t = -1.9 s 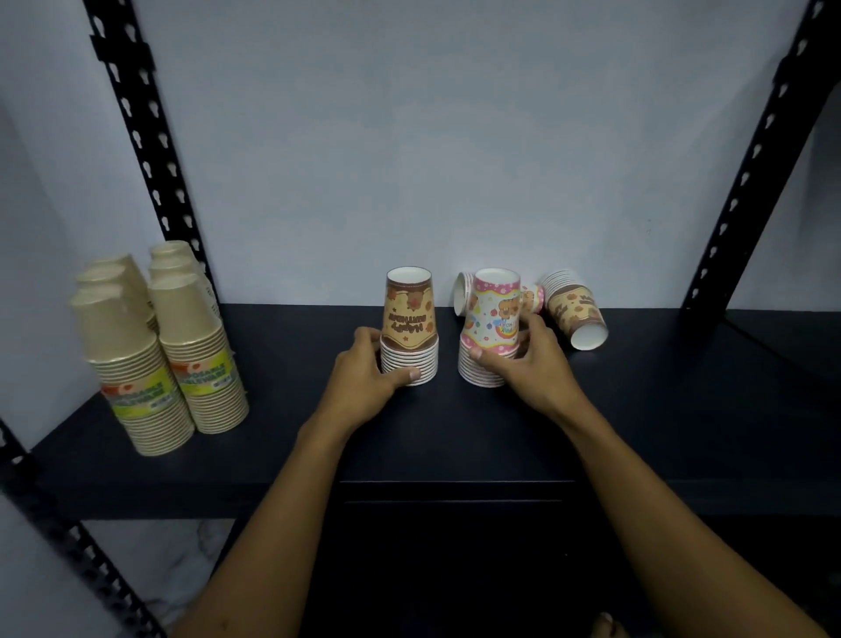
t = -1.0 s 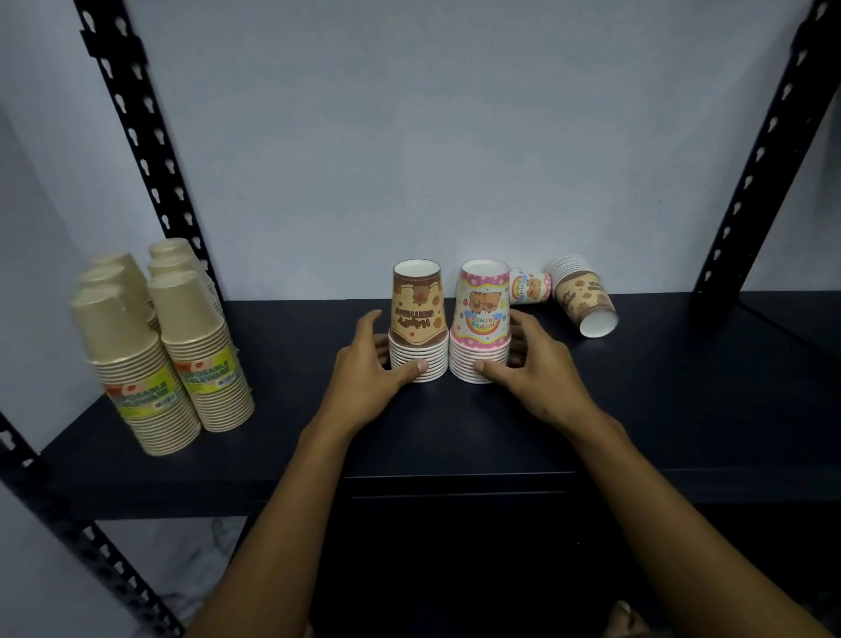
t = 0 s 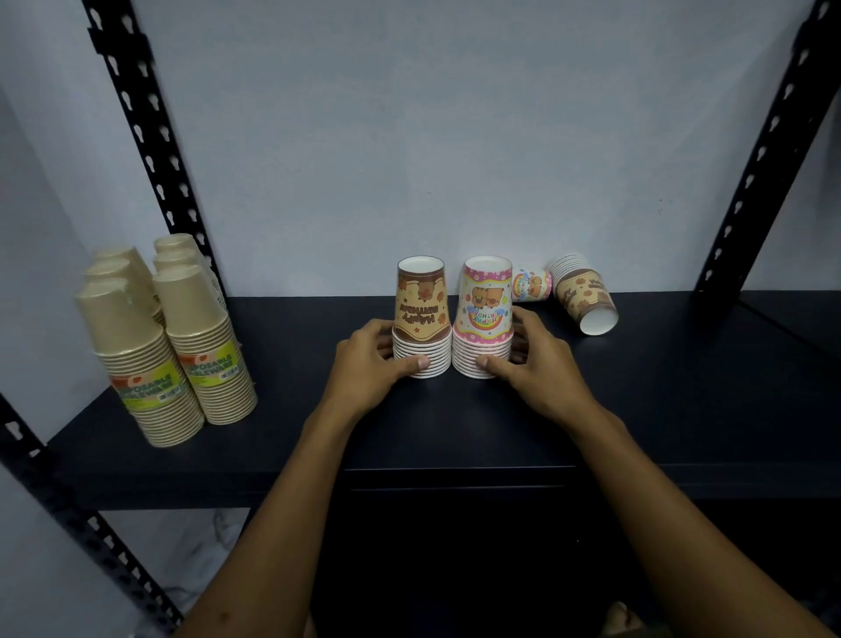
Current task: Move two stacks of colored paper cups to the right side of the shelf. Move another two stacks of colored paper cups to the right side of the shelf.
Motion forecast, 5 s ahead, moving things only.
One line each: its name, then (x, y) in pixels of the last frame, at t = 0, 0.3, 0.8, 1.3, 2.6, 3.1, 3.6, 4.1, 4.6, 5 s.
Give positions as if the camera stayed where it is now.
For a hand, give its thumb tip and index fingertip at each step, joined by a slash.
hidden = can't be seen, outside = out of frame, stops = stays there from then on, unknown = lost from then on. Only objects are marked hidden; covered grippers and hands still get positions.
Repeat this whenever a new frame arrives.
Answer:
brown birthday paper cup stack: (422, 317) (466, 318) (647, 322) (717, 306) (721, 296) stops
pink bear paper cup stack: (482, 317) (531, 319) (731, 333) (804, 317) (807, 307) stops
left hand: (428, 360)/(402, 322) (474, 363)/(447, 327) (651, 371)/(623, 330) (719, 351)/(687, 317) (718, 333)/(693, 304) (720, 332)/(698, 302) (719, 332)/(702, 307) (694, 360)/(683, 348) (578, 369)/(567, 359) (467, 339)/(450, 328)
right hand: (480, 360)/(497, 307) (526, 360)/(545, 310) (717, 377)/(750, 328) (790, 357)/(825, 319) (789, 347)/(821, 310) (790, 347)/(825, 311) (783, 348)/(827, 312) (807, 382)/(815, 394) (721, 389)/(719, 400) (545, 352)/(555, 349)

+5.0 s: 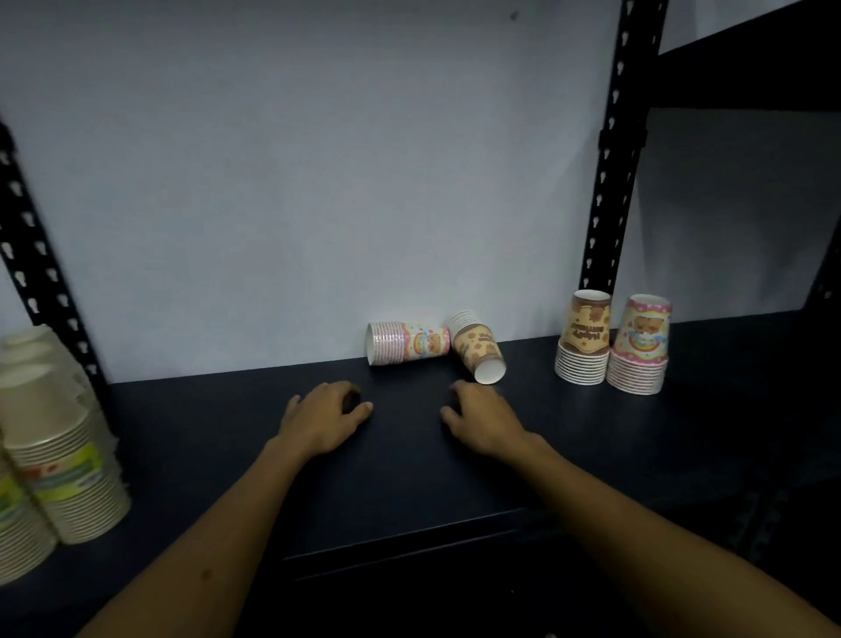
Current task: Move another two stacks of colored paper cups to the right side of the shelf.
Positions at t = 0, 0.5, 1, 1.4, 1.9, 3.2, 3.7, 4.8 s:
pink bear paper cup stack: (407, 343) (405, 341) (402, 336) (440, 371) (532, 361) (533, 357) (512, 361) (450, 355)
brown birthday paper cup stack: (476, 347) (476, 347) (476, 347) (476, 347) (476, 347) (455, 367) (419, 352) (397, 356)
left hand: (369, 402)/(355, 392) (354, 400)/(340, 385) (353, 401)/(339, 387) (354, 402)/(341, 396) (391, 395)/(400, 383) (456, 395)/(449, 332) (424, 380)/(406, 338) (406, 386)/(378, 356)
right hand: (442, 407)/(453, 402) (401, 323)/(438, 338) (387, 349)/(428, 308) (435, 403)/(460, 337) (517, 385)/(547, 340) (525, 392)/(548, 355) (504, 397)/(526, 362) (453, 393)/(470, 358)

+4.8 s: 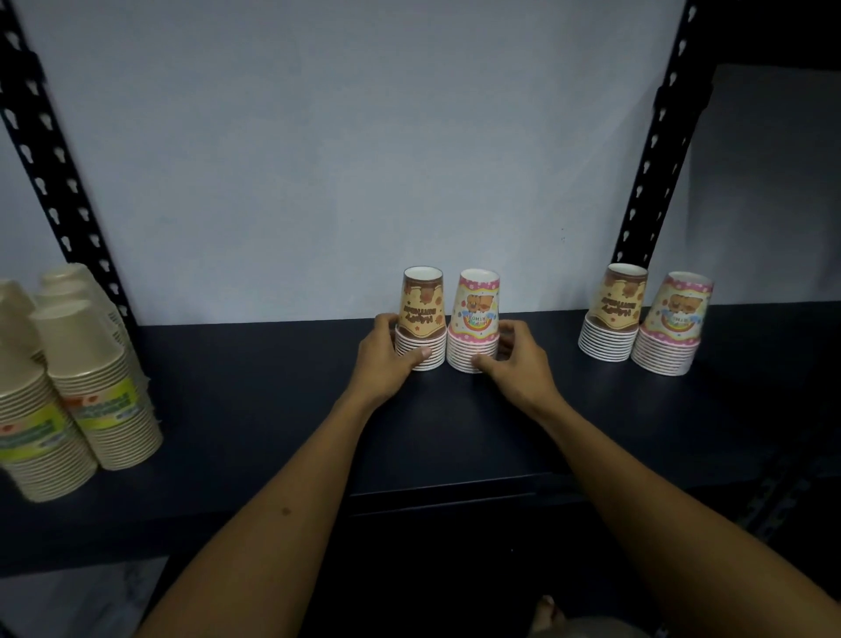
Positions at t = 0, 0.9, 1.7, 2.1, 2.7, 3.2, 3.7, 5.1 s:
pink bear paper cup stack: (474, 321) (475, 321) (615, 346) (679, 353) (679, 351) (676, 349) (672, 347) (664, 352)
brown birthday paper cup stack: (420, 318) (424, 318) (559, 335) (621, 341) (622, 338) (619, 336) stops
left hand: (428, 349)/(402, 317) (429, 351)/(409, 322) (559, 373)/(534, 338) (621, 379)/(593, 344) (623, 381)/(589, 339) (618, 378)/(589, 347) (615, 376)/(586, 349) (418, 469)/(397, 431)
right hand: (474, 359)/(494, 326) (473, 358)/(494, 324) (617, 390)/(641, 351) (681, 398)/(712, 361) (678, 391)/(713, 356) (674, 390)/(708, 356) (672, 394)/(704, 361) (489, 449)/(510, 464)

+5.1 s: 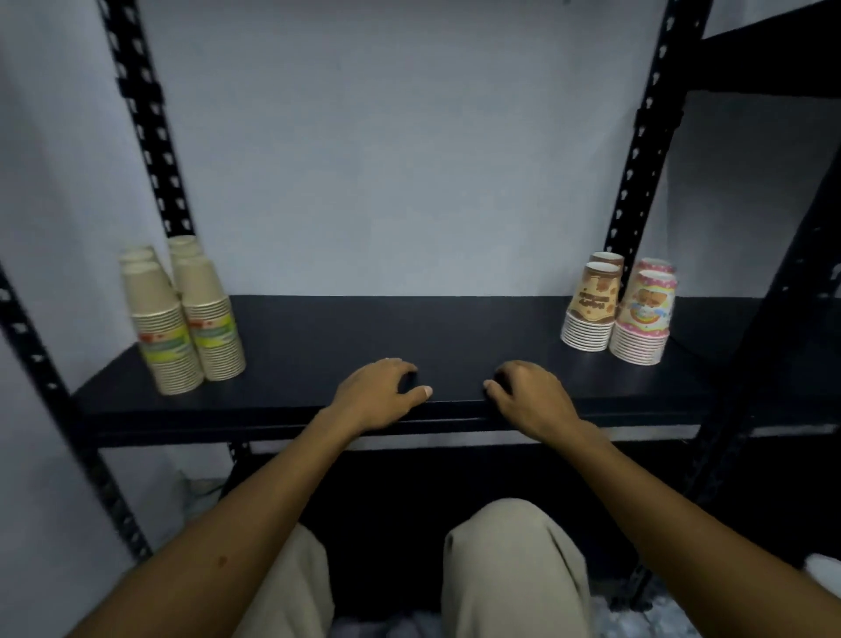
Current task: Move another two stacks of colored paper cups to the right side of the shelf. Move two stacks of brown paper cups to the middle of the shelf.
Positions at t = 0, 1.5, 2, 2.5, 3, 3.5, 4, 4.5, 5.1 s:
tan paper cup stack with label: (162, 330) (155, 326) (221, 320) (343, 298) (353, 284) stops
tan paper cup stack with label: (210, 320) (204, 316) (265, 313) (378, 295) (386, 282) stops
left hand: (432, 386)/(417, 366) (183, 367)/(153, 346) (242, 362)/(221, 341) (352, 337)/(335, 319) (361, 319)/(347, 305) (361, 322)/(346, 302) (358, 326)/(347, 305) (358, 327)/(347, 306) (351, 327)/(333, 307)
right hand: (485, 380)/(502, 394) (210, 356)/(221, 320) (268, 352)/(277, 318) (375, 330)/(385, 301) (385, 314)/(392, 289) (383, 314)/(397, 290) (387, 319)/(396, 297) (384, 317)/(396, 297) (387, 322)/(406, 303)

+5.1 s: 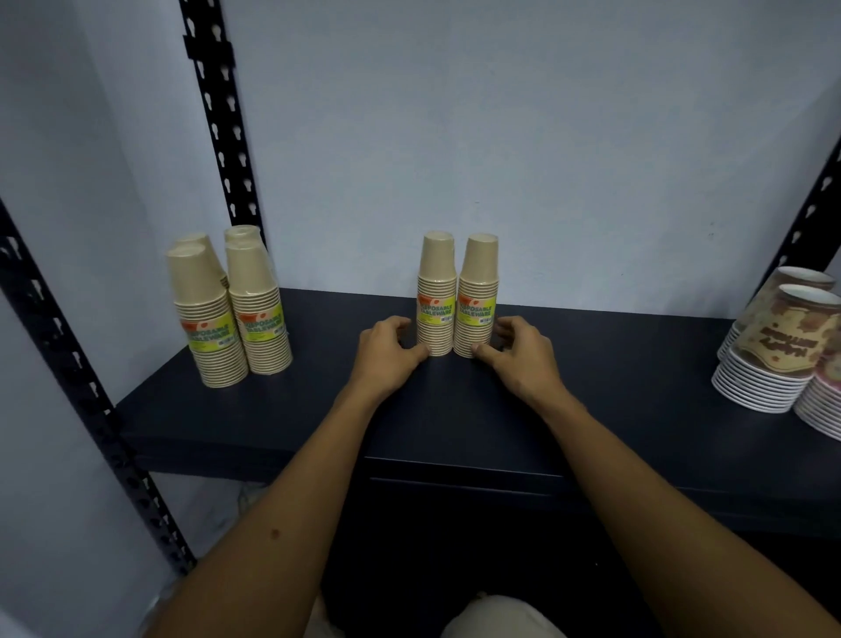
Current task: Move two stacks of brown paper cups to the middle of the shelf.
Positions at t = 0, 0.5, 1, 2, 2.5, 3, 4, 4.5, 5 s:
tan paper cup stack with label: (436, 293) (436, 241) stops
tan paper cup stack with label: (477, 295) (481, 241) stops
tan paper cup stack with label: (208, 317) (208, 317) (208, 317) (337, 321) (429, 322) (438, 316) (435, 312) (436, 313) (405, 304)
tan paper cup stack with label: (259, 309) (259, 309) (259, 309) (387, 321) (477, 323) (484, 317) (480, 314) stops
left hand: (429, 346)/(407, 317) (350, 392)/(337, 380) (216, 375)/(205, 366) (348, 363)/(330, 334) (431, 365)/(416, 341) (440, 354)/(424, 335) (439, 350)/(420, 339) (441, 350)/(419, 343) (386, 379)/(372, 360)
right hand: (473, 344)/(498, 318) (424, 392)/(428, 381) (279, 381)/(300, 339) (380, 369)/(392, 327) (465, 373)/(486, 335) (471, 364)/(492, 326) (470, 360)/(490, 322) (471, 363)/(488, 326) (479, 396)/(493, 367)

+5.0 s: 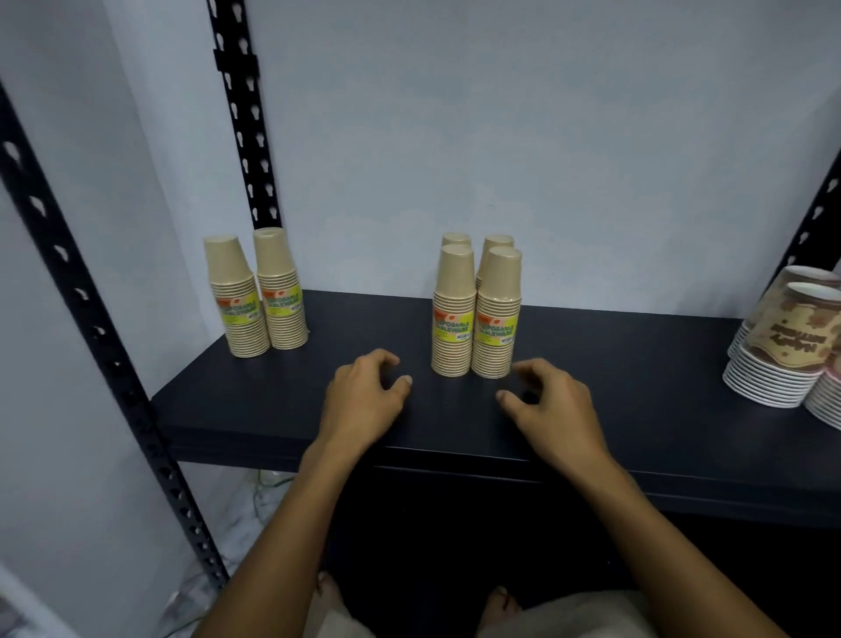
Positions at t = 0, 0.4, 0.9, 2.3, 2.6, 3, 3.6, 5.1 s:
tan paper cup stack with label: (236, 296) (236, 296) (237, 295) (413, 343) (452, 336) stops
tan paper cup stack with label: (280, 288) (280, 288) (280, 289) (463, 343) (503, 343) (505, 340) (502, 336) (501, 334)
left hand: (408, 374)/(394, 356) (285, 388)/(271, 379) (262, 347)/(213, 319) (414, 394)/(399, 357) (456, 386)/(439, 350) (454, 381)/(440, 347) (457, 384)/(436, 351) (390, 316)/(402, 315)
right hand: (498, 390)/(511, 363) (363, 403)/(377, 395) (280, 353)/(307, 300) (461, 392)/(466, 352) (504, 392)/(507, 352) (502, 388)/(511, 350) (499, 384)/(510, 350) (541, 304)/(522, 323)

